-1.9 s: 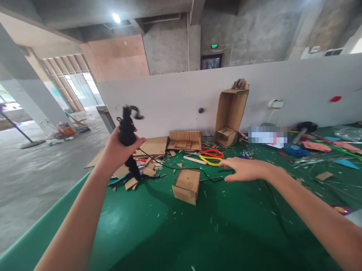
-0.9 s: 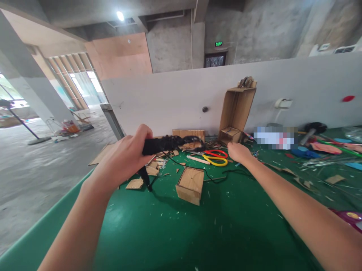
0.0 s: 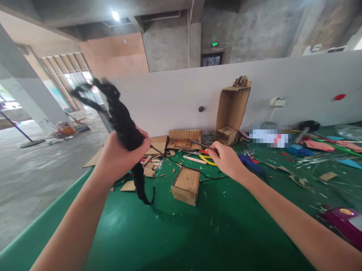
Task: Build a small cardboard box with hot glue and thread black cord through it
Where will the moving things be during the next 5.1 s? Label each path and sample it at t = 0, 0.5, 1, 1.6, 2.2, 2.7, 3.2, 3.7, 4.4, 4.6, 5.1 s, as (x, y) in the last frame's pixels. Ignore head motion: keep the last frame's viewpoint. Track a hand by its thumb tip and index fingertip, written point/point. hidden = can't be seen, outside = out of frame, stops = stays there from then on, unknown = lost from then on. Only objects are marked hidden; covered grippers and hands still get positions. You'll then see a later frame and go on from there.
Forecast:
black cord bundle: (130, 139) (134, 135) (139, 137) (145, 142) (147, 146) (138, 145) (146, 149) (152, 153) (145, 146) (158, 151) (155, 148)
silver utility knife: (206, 148) (193, 153) (186, 164) (188, 157) (186, 154) (185, 155) (176, 164) (183, 164) (185, 155) (184, 163) (201, 149)
left hand: (150, 140)/(146, 140) (154, 136)/(146, 135) (164, 136)/(161, 142) (162, 140)/(153, 138) (170, 148)/(169, 143) (162, 139)/(159, 147) (170, 144)/(167, 152) (175, 150)/(174, 160) (173, 148)/(170, 154) (173, 157)/(167, 164) (163, 155)/(157, 161)
right hand: (207, 150)/(211, 153) (198, 149)/(198, 167) (185, 158)/(192, 184) (191, 157)/(201, 172) (190, 159)/(194, 173) (191, 162)/(182, 160) (182, 169)/(172, 174) (187, 163)/(176, 173) (191, 160)/(190, 177) (190, 162)/(194, 180) (203, 150)/(210, 163)

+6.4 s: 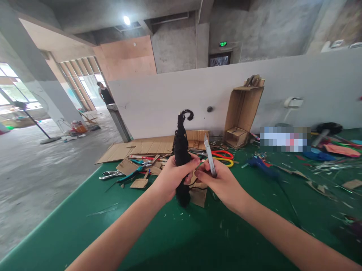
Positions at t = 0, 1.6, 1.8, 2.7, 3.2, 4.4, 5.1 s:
black cord bundle: (182, 154) hidden (85, 185) (98, 181) stops
silver utility knife: (210, 157) (315, 93) (298, 101) (226, 136) (222, 150) hidden hidden
small cardboard box: (197, 192) (197, 192) (197, 192) (197, 192) (197, 192) (196, 172) (198, 169)
cut length of black cord: (201, 172) (258, 167) (255, 170) (242, 189) (235, 177) (228, 180) (233, 178)
right hand: (195, 171)/(206, 172) (272, 116)/(291, 110) unknown

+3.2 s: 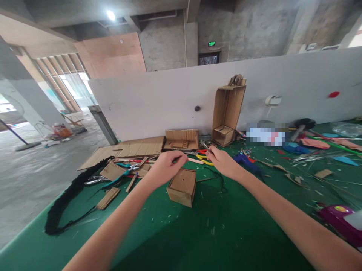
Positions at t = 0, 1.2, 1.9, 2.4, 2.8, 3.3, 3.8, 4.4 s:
small cardboard box: (182, 187) (181, 173) (183, 170) (184, 169) (182, 168) (182, 169) stops
left hand: (186, 155)/(188, 163) (173, 180)/(182, 163) (180, 179)/(183, 169) (182, 170)/(183, 164) (179, 168)/(180, 162) (181, 170)/(181, 167) (185, 173)/(181, 168) (182, 174)/(181, 166)
right hand: (205, 152)/(207, 157) (200, 170)/(204, 175) (183, 182)/(187, 184) (180, 173)/(179, 179) (185, 175)/(184, 182) (183, 176)/(178, 174) (183, 175)/(180, 175) (187, 173)/(185, 172)

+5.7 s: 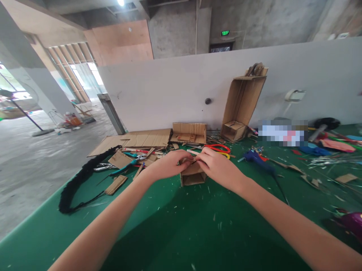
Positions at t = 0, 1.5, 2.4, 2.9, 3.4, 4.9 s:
left hand: (189, 163)/(194, 163) (189, 179)/(196, 161) (188, 180)/(193, 170) (186, 177)/(191, 169) (186, 177)/(192, 164) (186, 176)/(193, 168)
right hand: (199, 160)/(196, 162) (199, 167)/(192, 167) (198, 164)/(192, 164) (198, 164)/(191, 166) (196, 167)/(187, 167) (213, 176)/(213, 180)

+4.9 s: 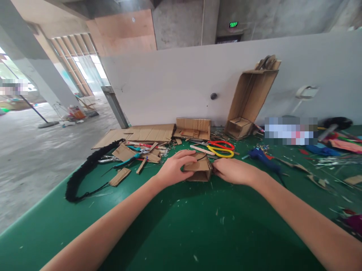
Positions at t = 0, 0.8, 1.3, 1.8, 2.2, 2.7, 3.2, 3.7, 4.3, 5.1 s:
small cardboard box: (199, 168) (198, 168) (198, 168) (198, 168) (197, 169) (197, 169) (193, 155) (194, 154) (202, 154) (205, 154)
cut length of black cord: (204, 157) hidden hidden hidden hidden hidden (228, 172) hidden hidden (194, 149)
thin wooden stick: hidden (206, 150) (205, 151) (200, 153) (196, 153) (197, 151) (179, 142) (181, 144) (184, 147) (187, 154)
left hand: (189, 171)/(197, 163) (190, 170)/(196, 164) (189, 170)/(195, 165) (190, 170)/(197, 160) (190, 170)/(197, 161) (197, 164)/(199, 158) (186, 147)/(183, 149) (185, 150)/(181, 150) (193, 151)/(189, 152) (198, 155)/(195, 159)
right hand: (216, 172)/(216, 176) (211, 141)/(213, 145) (209, 142)/(211, 146) (200, 147)/(199, 149) (198, 151)/(196, 152) (197, 155)/(195, 157) (194, 173)/(188, 170) (198, 163)/(198, 164) (199, 158)/(196, 154) (204, 156)/(202, 161)

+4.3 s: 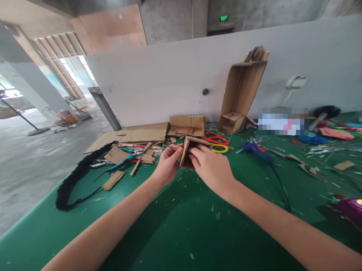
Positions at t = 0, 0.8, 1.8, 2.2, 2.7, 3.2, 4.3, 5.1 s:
cut length of black cord: hidden (186, 147) (186, 146) (186, 147) (187, 147) (189, 147) (194, 148) (193, 146)
thin wooden stick: (175, 146) (179, 153) (179, 153) (178, 153) (181, 154) (179, 153) (172, 163) (169, 161)
left hand: (185, 149)/(181, 151) (189, 153)/(187, 157) (189, 153)/(186, 156) (187, 153)/(184, 156) (189, 155)/(186, 157) (190, 153)/(188, 155) (177, 160)/(173, 156) (192, 165)/(198, 151)
right hand: (191, 155)/(188, 152) (196, 154)/(195, 158) (197, 156)/(196, 157) (198, 157)/(197, 157) (197, 155)/(196, 160) (200, 155)/(198, 158) (201, 158)/(198, 154) (201, 158)/(194, 157)

